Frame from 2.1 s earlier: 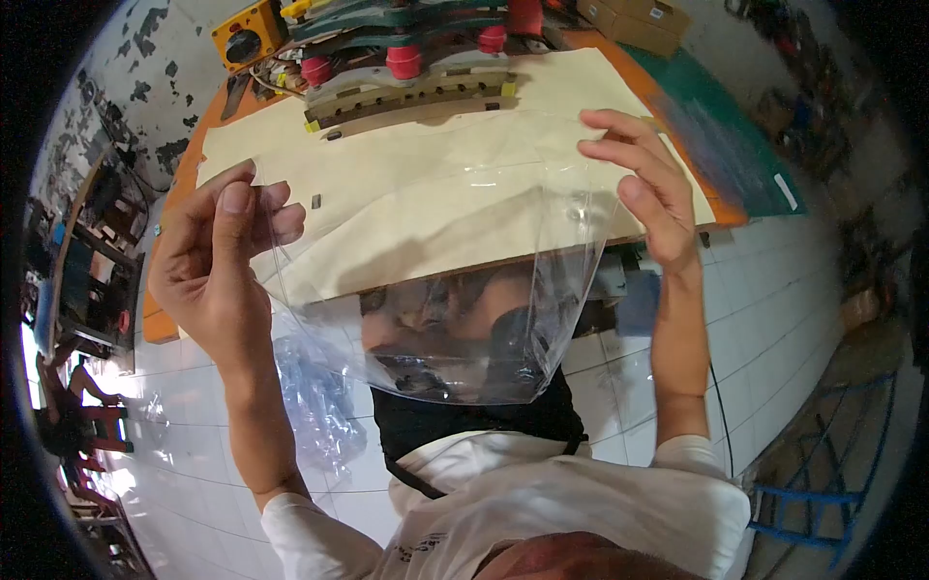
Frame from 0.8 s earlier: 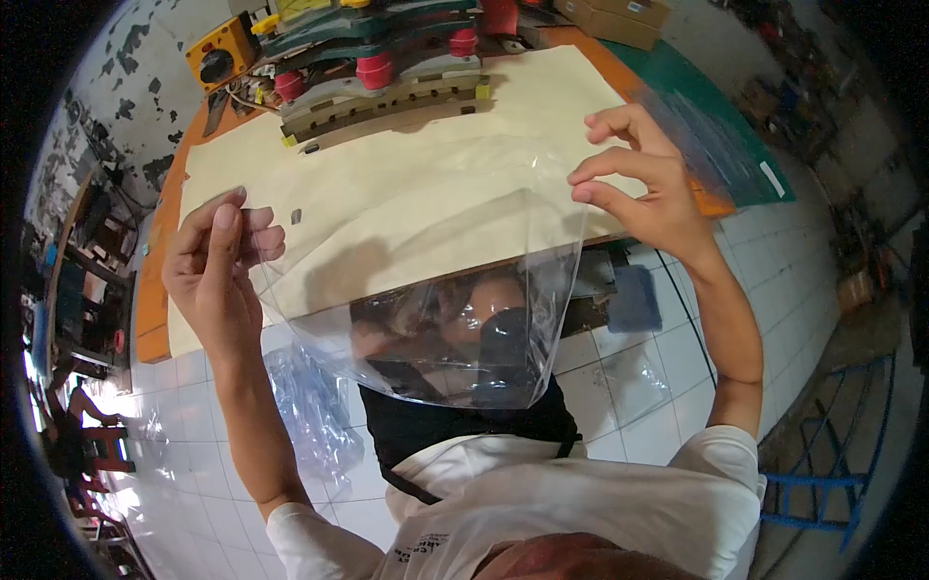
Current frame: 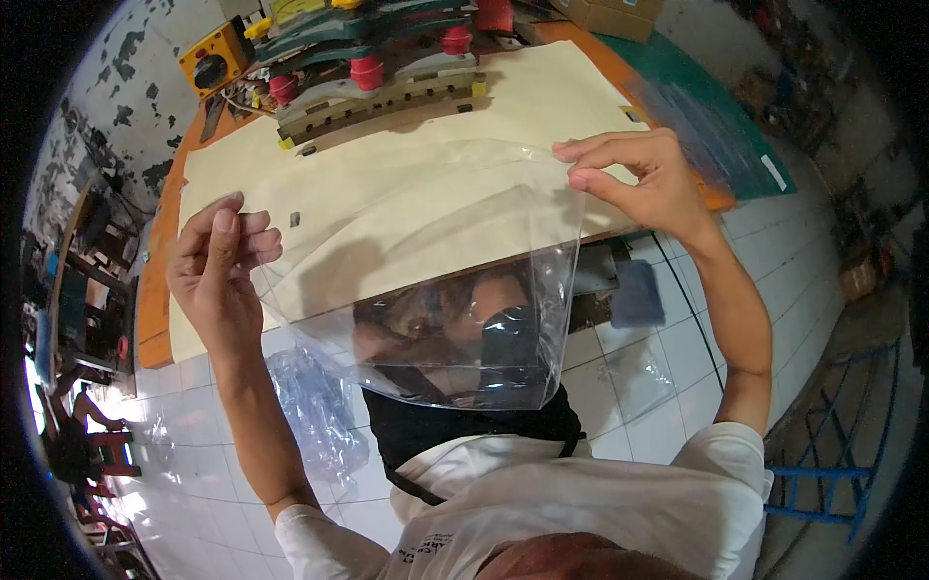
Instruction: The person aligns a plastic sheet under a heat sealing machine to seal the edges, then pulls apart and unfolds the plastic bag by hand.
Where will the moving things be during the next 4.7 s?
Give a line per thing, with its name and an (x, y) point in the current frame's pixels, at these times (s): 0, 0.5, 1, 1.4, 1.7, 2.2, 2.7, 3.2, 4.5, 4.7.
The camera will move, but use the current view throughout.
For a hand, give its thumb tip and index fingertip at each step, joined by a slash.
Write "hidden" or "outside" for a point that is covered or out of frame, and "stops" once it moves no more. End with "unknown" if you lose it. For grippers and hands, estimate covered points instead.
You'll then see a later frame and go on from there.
clear plastic bag: (436, 278) (443, 296) (443, 306) (432, 315) (443, 326) (443, 329) (432, 321) (433, 327) (445, 285) (450, 283)
left hand: (219, 215)/(233, 193) (232, 216)/(247, 201) (271, 225)/(286, 219) (262, 237)/(273, 232) (279, 243)/(291, 241) (293, 242)/(305, 249) (286, 253)/(292, 251) (283, 253)/(292, 254) (263, 254)/(278, 260) (265, 252)/(280, 257)
right hand: (579, 181)/(575, 177) (584, 176)/(583, 169) (564, 182)/(555, 182) (557, 176)/(550, 188) (551, 190)/(543, 198) (555, 192)/(548, 196) (571, 199)/(565, 205) (567, 202)/(561, 208) (555, 193)/(547, 186) (556, 193)/(546, 185)

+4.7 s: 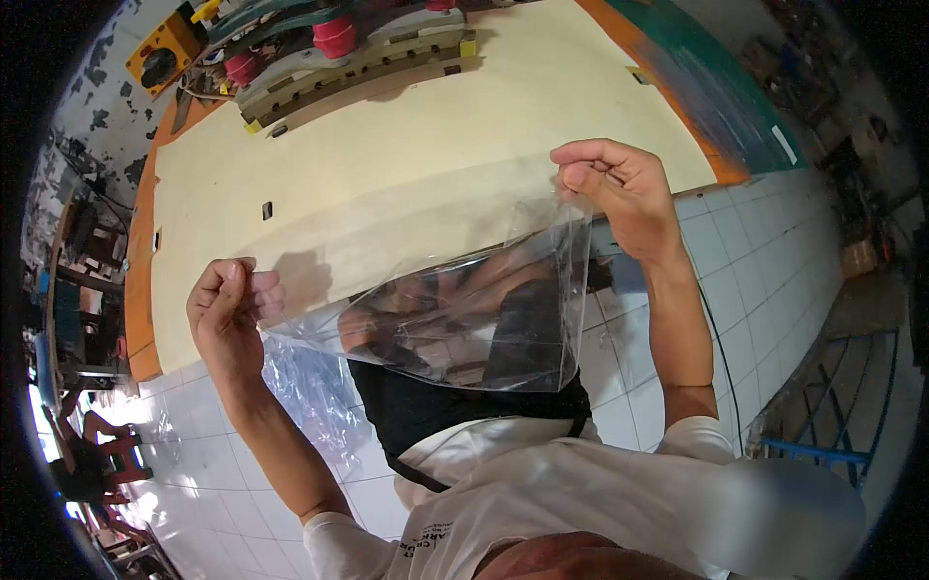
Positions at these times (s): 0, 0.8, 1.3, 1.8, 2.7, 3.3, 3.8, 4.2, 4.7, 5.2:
clear plastic bag: (443, 283) (423, 292) (427, 239) (420, 210) (403, 192) (398, 188) (402, 186) (402, 190) (405, 192) (409, 195)
left hand: (230, 261)/(248, 264) (216, 231)/(232, 228) (247, 165)/(255, 181) (276, 149)/(276, 161) (279, 134)/(253, 137) (278, 133)/(250, 139) (277, 133)/(250, 141) (275, 136)/(250, 141) (277, 130)/(255, 140) (278, 138)/(250, 147)
right hand: (566, 170)/(553, 159) (568, 112)/(559, 118) (496, 76)/(495, 84) (470, 77)/(477, 88) (464, 76)/(476, 81) (462, 70)/(481, 61) (460, 71)/(479, 59) (463, 72)/(481, 61) stops

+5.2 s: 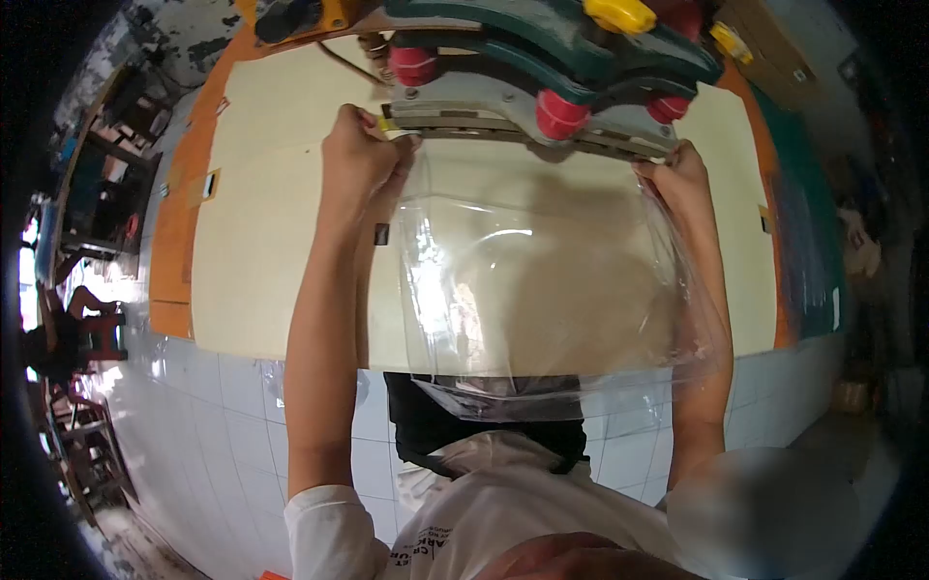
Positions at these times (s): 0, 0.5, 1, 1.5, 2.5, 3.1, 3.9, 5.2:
left hand: (413, 137)/(372, 132) (412, 137)/(371, 126) (412, 136)/(369, 128) (401, 152)/(392, 153) (397, 151)/(400, 144) (398, 153)/(400, 145) (396, 156)/(403, 145) (278, 249)/(285, 239)
right hand: (639, 161)/(658, 151) (638, 162)/(659, 153) (639, 161)/(658, 152) (641, 165)/(660, 160) (638, 165)/(654, 157) (637, 164)/(654, 157) (642, 166)/(656, 166) (730, 291)/(724, 304)

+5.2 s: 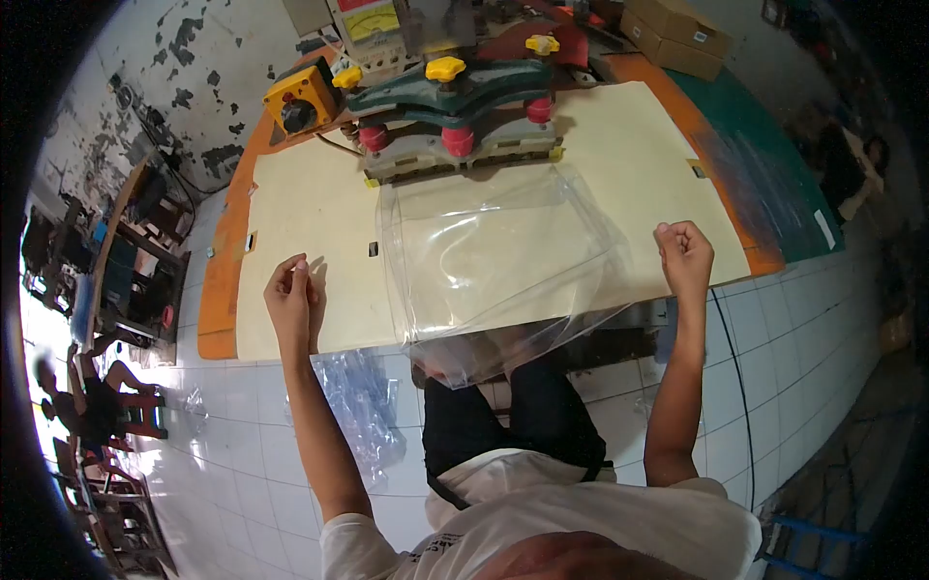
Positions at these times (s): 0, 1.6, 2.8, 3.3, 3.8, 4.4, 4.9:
clear plastic bag: (496, 268) (496, 268) (499, 267) (491, 305) (543, 346) (531, 342) (525, 351)
left hand: (302, 260)/(307, 258) (301, 262)/(307, 261) (302, 265)/(310, 263) (309, 265)/(314, 260) (351, 280)/(371, 276) (317, 312)/(336, 304) (306, 349)/(322, 332)
right hand: (661, 225)/(664, 240) (663, 222)/(666, 238) (545, 168)/(558, 174) (577, 188)/(590, 190) (670, 285)/(670, 281) (656, 301)/(663, 280) (661, 306)/(671, 282)

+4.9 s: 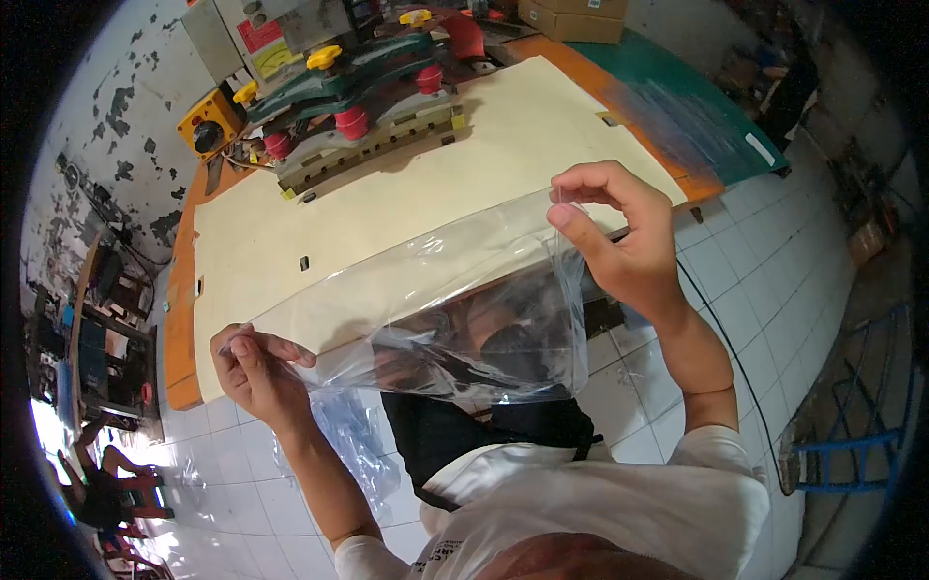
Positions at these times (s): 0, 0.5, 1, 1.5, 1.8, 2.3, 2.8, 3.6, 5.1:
clear plastic bag: (443, 307) (424, 295) (410, 324) (458, 293) (458, 331) (460, 363) (431, 346) (462, 405) (475, 459)
left hand: (232, 341)/(248, 325) (214, 355)/(231, 338) (212, 383)/(230, 366) (291, 410)/(280, 396) (371, 397)/(279, 329) (396, 345)/(398, 338) (335, 329)/(348, 324) (373, 474)/(392, 376) (379, 429)/(384, 427)
right hand: (556, 211)/(561, 186) (559, 220)/(570, 191) (499, 262)/(506, 256) (556, 252)/(562, 244) (520, 291)/(522, 292) (491, 325)/(455, 275) (513, 340)/(514, 326) (519, 356)/(521, 352) (519, 402)/(507, 376)

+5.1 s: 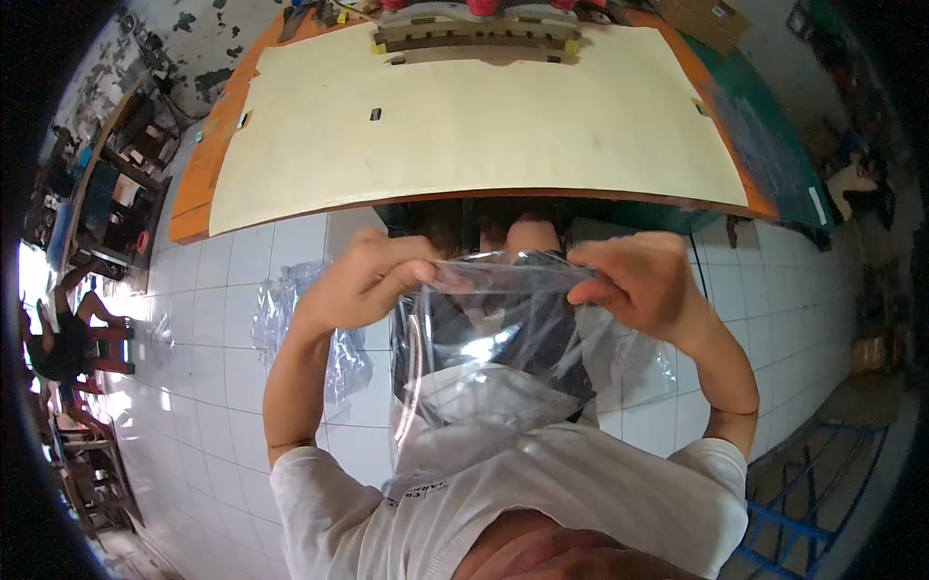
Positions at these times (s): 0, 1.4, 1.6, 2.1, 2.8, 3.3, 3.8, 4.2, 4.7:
clear plastic bag: (496, 355) (508, 326) (495, 305) (508, 290) (507, 312) (529, 296) (517, 280) (524, 289) (539, 278)
left hand: (431, 273)/(430, 278) (390, 239)/(386, 250) (381, 241)/(379, 252) (368, 248)/(367, 260) (385, 255)/(380, 255) (389, 265)/(396, 265) (526, 217)/(519, 216) (525, 201)/(526, 199) (530, 191)/(526, 194)
right hand: (580, 296)/(584, 262) (641, 230)/(635, 221) (626, 237)/(624, 218) (618, 236)/(624, 196) (630, 236)/(633, 231) (615, 228)/(612, 214) (571, 203)/(583, 187) (563, 214)/(566, 212) (544, 217)/(548, 174)

